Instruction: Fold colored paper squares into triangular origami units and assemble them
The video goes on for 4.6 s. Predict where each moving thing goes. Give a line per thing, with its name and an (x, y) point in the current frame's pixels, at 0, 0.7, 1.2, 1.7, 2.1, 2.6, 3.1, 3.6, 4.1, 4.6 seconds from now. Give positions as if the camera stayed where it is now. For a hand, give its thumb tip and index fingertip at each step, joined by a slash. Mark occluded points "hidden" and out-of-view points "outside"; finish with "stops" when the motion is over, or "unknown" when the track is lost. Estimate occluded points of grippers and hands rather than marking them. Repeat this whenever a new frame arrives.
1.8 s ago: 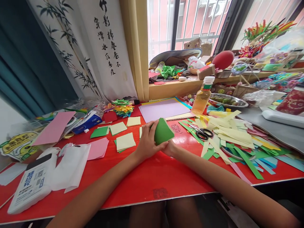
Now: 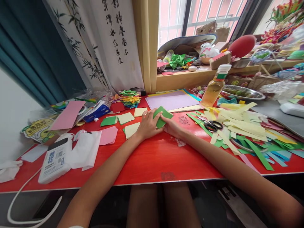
stack of green paper squares: (162, 117) (162, 118) (160, 129) (168, 134) (165, 136) (166, 137) (166, 138) (167, 139) (167, 138) (166, 141)
left hand: (164, 127)/(162, 112) (164, 127)/(161, 112) (161, 138)/(160, 122) (160, 135)/(161, 127) (166, 146)/(166, 128) (167, 146)/(165, 128) (167, 146)/(166, 129) (167, 149)/(166, 130) (167, 147)/(167, 129) (163, 141)/(166, 140)
right hand: (160, 115)/(157, 113) (167, 111)/(164, 107) (160, 127)/(157, 120) (169, 127)/(164, 122) (165, 129)/(163, 124) (166, 129)/(164, 125) (166, 126)/(164, 124) (167, 125)/(165, 125) stops

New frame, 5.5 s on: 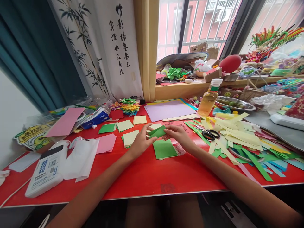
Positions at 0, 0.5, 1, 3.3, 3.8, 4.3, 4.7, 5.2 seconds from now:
left hand: (157, 138)/(154, 125) (157, 136)/(157, 128) (156, 135)/(156, 130) (156, 135)/(154, 136) stops

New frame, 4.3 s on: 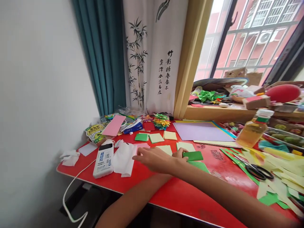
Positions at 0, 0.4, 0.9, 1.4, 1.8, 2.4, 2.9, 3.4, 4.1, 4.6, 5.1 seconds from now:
single green paper sheet: (193, 156) (193, 156) (192, 155) (192, 152) (192, 150) (193, 151) (193, 151) (194, 152) (193, 160) (195, 163) (195, 161)
left hand: (187, 160)/(189, 153) (187, 159)/(190, 153) (187, 158)/(189, 153) (186, 154)/(187, 151) (187, 152)/(188, 148) (189, 153)/(189, 148) (189, 153)/(189, 148) (190, 153)/(189, 149) (194, 155)/(193, 157) stops
right hand: (144, 160)/(136, 161) (129, 168)/(133, 169) (131, 170)/(132, 171) (177, 145)/(169, 143) (201, 152)/(195, 147) (199, 153)/(193, 150) (199, 153)/(194, 150) (199, 153)/(195, 152) (197, 158)/(195, 159) (199, 154)/(197, 156) (199, 154)/(196, 156)

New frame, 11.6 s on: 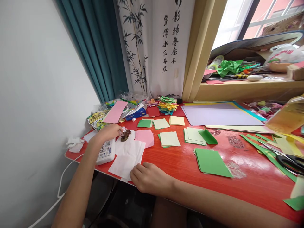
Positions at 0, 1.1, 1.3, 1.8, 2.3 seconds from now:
right hand: (136, 176)/(137, 178) (137, 175)/(137, 177) (138, 175)/(137, 176) (138, 173)/(133, 165) (140, 172)/(136, 168)

